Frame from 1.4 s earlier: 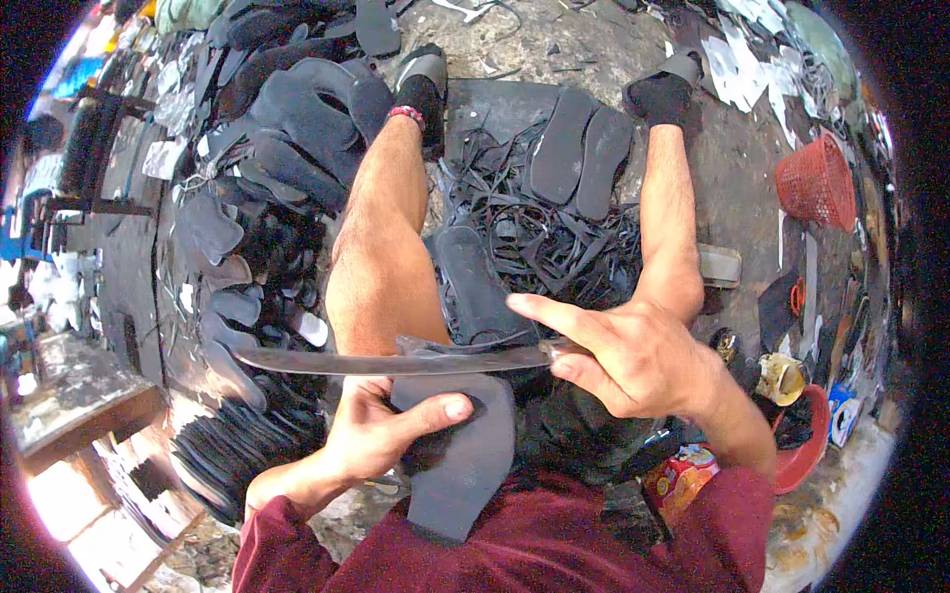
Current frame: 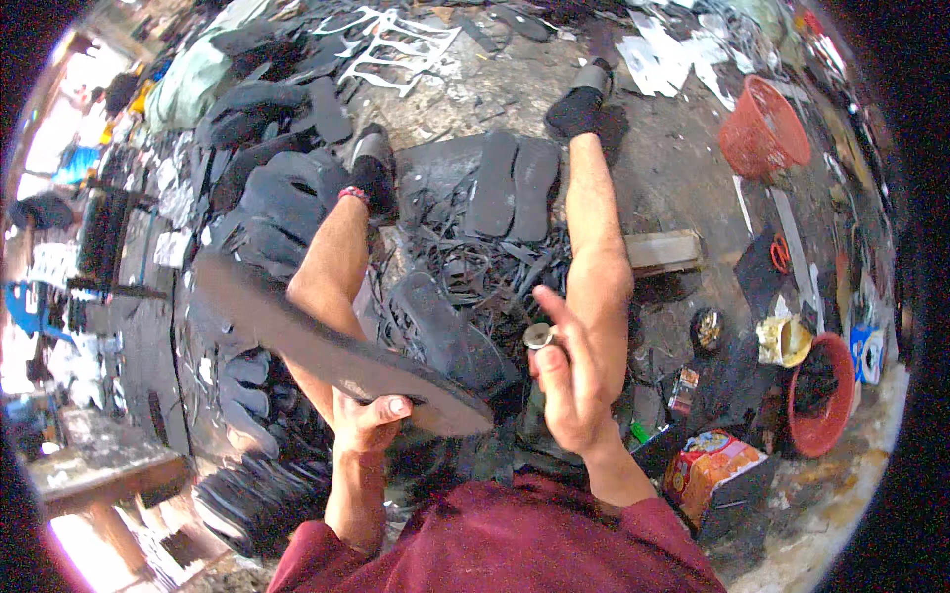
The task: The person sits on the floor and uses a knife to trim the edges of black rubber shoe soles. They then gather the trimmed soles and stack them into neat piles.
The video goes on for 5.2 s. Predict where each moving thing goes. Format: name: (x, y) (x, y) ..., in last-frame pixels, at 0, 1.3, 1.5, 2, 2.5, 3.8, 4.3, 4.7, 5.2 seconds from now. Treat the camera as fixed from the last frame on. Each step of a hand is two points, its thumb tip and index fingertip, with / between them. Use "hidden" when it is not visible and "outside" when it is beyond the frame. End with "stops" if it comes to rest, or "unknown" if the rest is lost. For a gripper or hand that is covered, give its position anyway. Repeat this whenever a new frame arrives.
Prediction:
long knife with wooden handle: (540, 335) (616, 281) (598, 271) (571, 255) (510, 398) (392, 372) (336, 386) (483, 169) (475, 363)
black rubber sole: (450, 334) (450, 334) (458, 345) (354, 324) (376, 368) (382, 443) (410, 450) (323, 255) (376, 295)
left hand: (403, 408)/(390, 353) (362, 200)/(346, 197) (459, 302)/(387, 304) (390, 319)/(369, 300) (371, 353)/(376, 335) (361, 381)/(369, 366) (416, 401)/(422, 369) (384, 301)/(360, 245) (410, 327)/(418, 306)
right hand: (537, 347)/(542, 289) (570, 350)/(573, 330) (560, 349)/(561, 331) (579, 340)/(577, 309) (590, 428)/(573, 409) (500, 380)/(467, 353) (418, 330)/(394, 325) (525, 308)/(516, 259) (567, 417)/(553, 388)

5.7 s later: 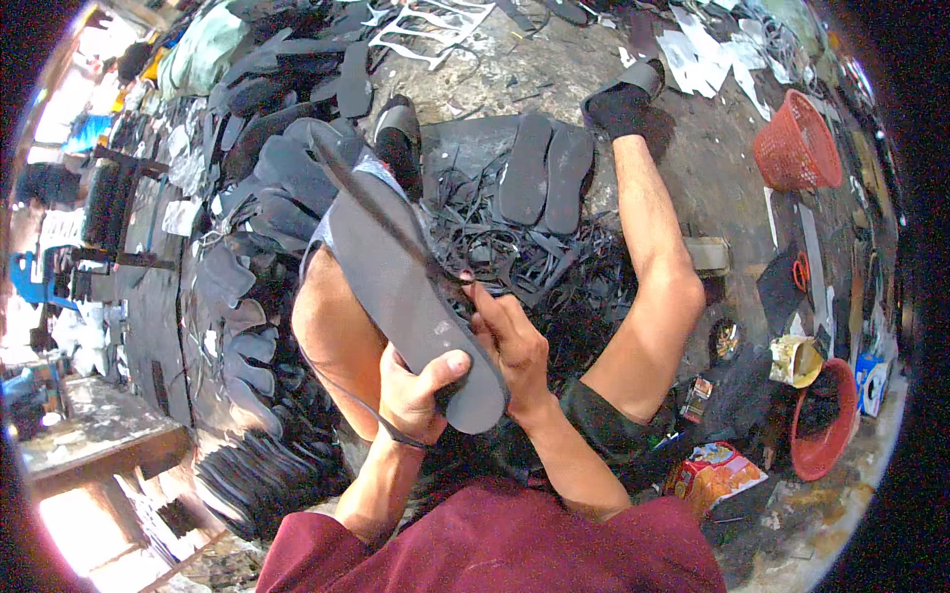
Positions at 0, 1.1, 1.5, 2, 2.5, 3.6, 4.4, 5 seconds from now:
long knife with wooden handle: (398, 230) (496, 419) (403, 315) (370, 350) (503, 208) (372, 258) (659, 197) (693, 279)
black rubber sole: (408, 296) (396, 417) (405, 414) (429, 430) (420, 244) (394, 303) (542, 274) hidden
left hand: (464, 357)/(449, 321) (358, 368)/(378, 344) (391, 379)/(397, 350) (435, 397)/(438, 367) (458, 317)/(437, 267) (432, 387)/(413, 335) (501, 393)/(502, 338) (524, 193)/(486, 163)
right hand: (475, 320)/(468, 280) (559, 459)/(544, 438) (511, 373)/(488, 339) (470, 335)/(435, 307) (570, 368)/(555, 317) (474, 329)/(461, 294) (615, 272)/(616, 247) (663, 332)/(654, 319)

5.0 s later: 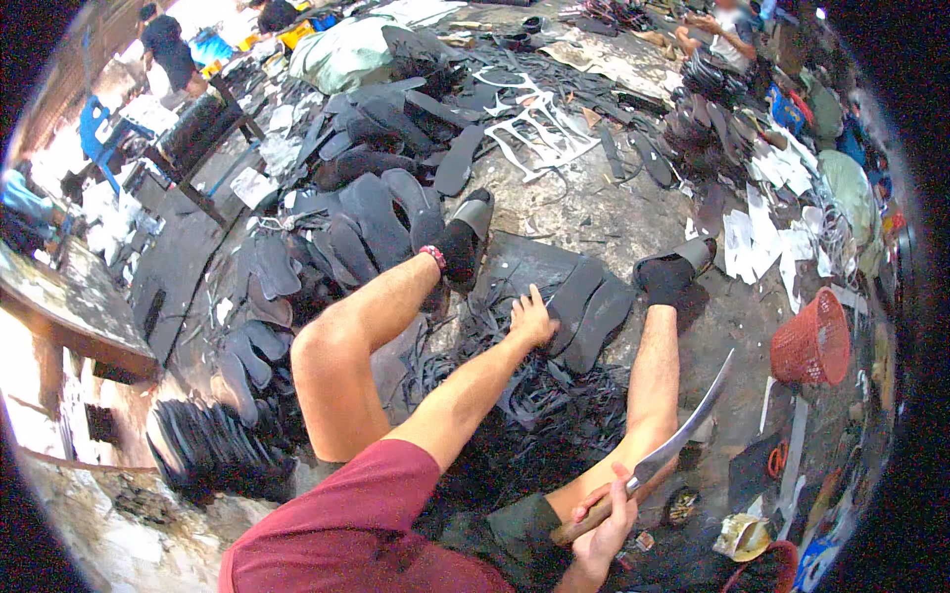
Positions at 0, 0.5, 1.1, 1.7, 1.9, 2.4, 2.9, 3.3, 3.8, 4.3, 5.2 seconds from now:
long knife with wooden handle: (671, 445) (683, 400) (520, 479) (450, 391) (439, 392) (445, 361) (524, 323) (478, 436) (442, 447) (395, 424) (532, 380)
black rubber sole: (572, 301) (538, 276) (430, 349) (415, 380) (409, 380) (425, 381) (467, 429) (393, 471) (392, 484) (400, 491) (473, 342)
black rubber sole: (600, 322) (592, 283) (499, 323) (487, 371) (480, 372) (496, 379) (506, 402) (515, 423) stops
left hand: (560, 322)/(540, 283) (545, 298)/(529, 282) (447, 370)/(434, 345) (431, 422)/(410, 381) (428, 425)/(405, 384) (435, 438)/(413, 393) (453, 453)/(449, 413) (399, 383)/(418, 385) (413, 428)/(424, 423) (439, 465)/(444, 452) (504, 348)/(502, 328)
right hand: (628, 480)/(625, 468) (635, 468)/(641, 448) (536, 549)/(540, 526) (494, 475)/(495, 467) (488, 475)/(492, 474) (487, 422)/(481, 403) (465, 445)/(513, 382) (504, 501)/(504, 472) (498, 505)/(494, 477) (483, 445)/(472, 406) (546, 483)/(569, 450)

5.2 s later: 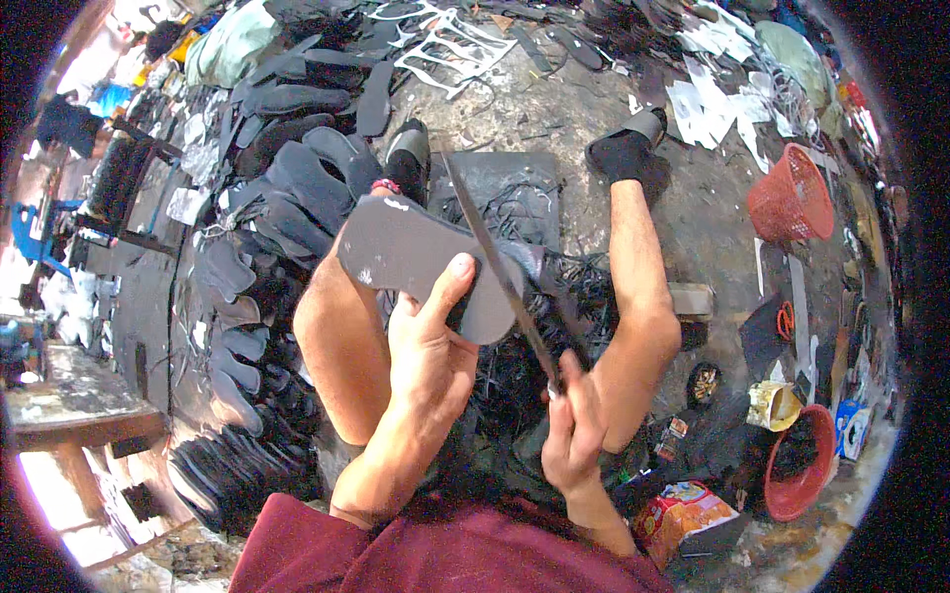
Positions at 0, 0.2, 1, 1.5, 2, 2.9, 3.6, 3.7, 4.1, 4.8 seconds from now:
long knife with wooden handle: (508, 289) (549, 363) (483, 377) (435, 314) (379, 235) (428, 383) (348, 380) (353, 380) (580, 260) (667, 305)
black rubber sole: (427, 267) (432, 275) (400, 298) (411, 327) (412, 346) (416, 450) (440, 471) (447, 472) (383, 321) (277, 56)
left hand: (461, 262)/(455, 243) (459, 265)/(454, 246) (424, 329)/(439, 303) (451, 364)/(446, 337) (458, 419)/(441, 371) (379, 378)/(399, 365) (447, 411)/(452, 391) (451, 414)/(459, 396) (273, 269)/(247, 230) (355, 124)/(338, 61)
right hand: (559, 396)/(571, 354) (566, 445)/(571, 417) (546, 458)/(550, 424) (514, 396)/(508, 354) (464, 307)/(452, 271) (515, 433)/(501, 401) (451, 367)/(411, 339) (469, 357)/(430, 335) (597, 338)/(568, 336) (653, 375)/(622, 389)

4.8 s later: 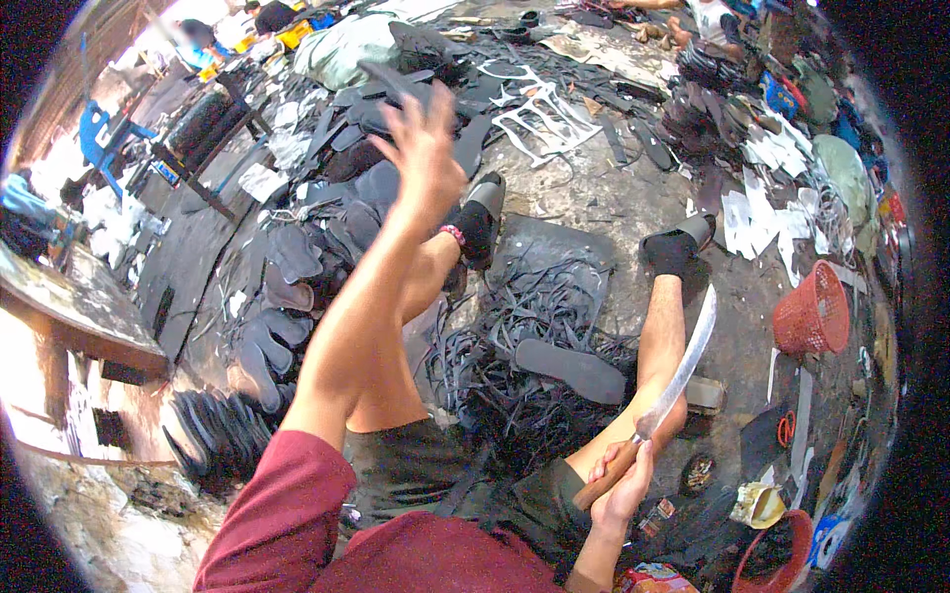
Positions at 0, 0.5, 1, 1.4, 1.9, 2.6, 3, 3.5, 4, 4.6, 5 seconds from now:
long knife with wooden handle: (677, 382) (689, 418) (674, 323) (630, 325) (511, 449) (448, 363) (416, 363) (563, 357) (515, 381) (476, 258) (445, 368)
black rubber sole: (395, 83) (442, 145) stops
black rubber sole: (570, 369) (582, 375) (575, 336) (506, 374) (432, 434) (435, 421) (453, 443) (499, 315) (474, 347) (479, 376) (435, 436)
left hand: (456, 168)/(459, 111) (568, 388)/(607, 349) (561, 368)/(557, 337) (483, 343)/(477, 312) (427, 371)/(442, 364) (443, 394)/(448, 383) (459, 415)/(467, 394) (513, 333)/(510, 318) (492, 385)/(475, 353) (475, 441)/(473, 381) (429, 356)/(447, 366)
right hand: (654, 441)/(624, 449) (666, 466)/(651, 448) (608, 393)/(636, 365) (543, 427)/(556, 403) (555, 507)/(553, 485) (547, 410)/(533, 374) (512, 372)/(483, 344) (576, 449)/(587, 408) (553, 449)/(555, 424) (508, 341)/(507, 312) (501, 456)/(493, 430)

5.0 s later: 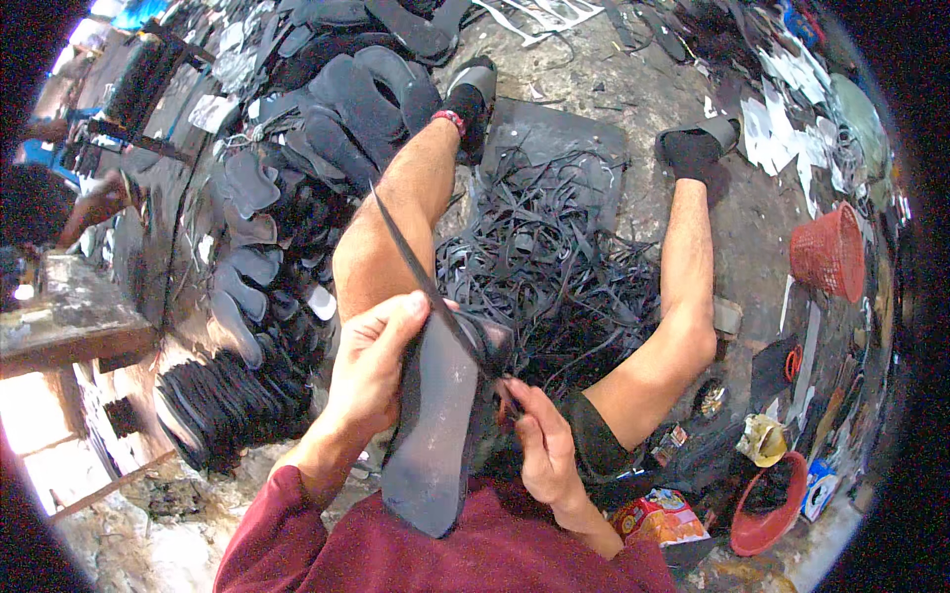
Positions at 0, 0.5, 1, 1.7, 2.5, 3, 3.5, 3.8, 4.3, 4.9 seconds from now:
long knife with wooden handle: (442, 304) (478, 371) (408, 352) (507, 259) (564, 377) (483, 266) (520, 152) (745, 239) (754, 288) (786, 435)
black rubber sole: (438, 415) (432, 414) (430, 412) (464, 400) (485, 262) (482, 285) (485, 301) (586, 290) (452, 133) hidden
left hand: (420, 302)/(445, 311) (437, 359)/(447, 344) (442, 375)/(442, 356) (413, 361)/(492, 345) (501, 288)/(506, 278) (517, 355)/(499, 323) (510, 395)/(500, 346) (525, 394)/(534, 315) (439, 247)/(450, 214) (522, 305)/(525, 266)
right hand: (519, 415)/(508, 379) (538, 420)/(537, 385) (546, 381)/(532, 318) (630, 343)/(595, 314) (589, 451)/(600, 421) (549, 363)/(553, 325) (560, 236)/(557, 195) (647, 291)/(675, 252) (691, 314)/(688, 298) (746, 460)/(756, 444)

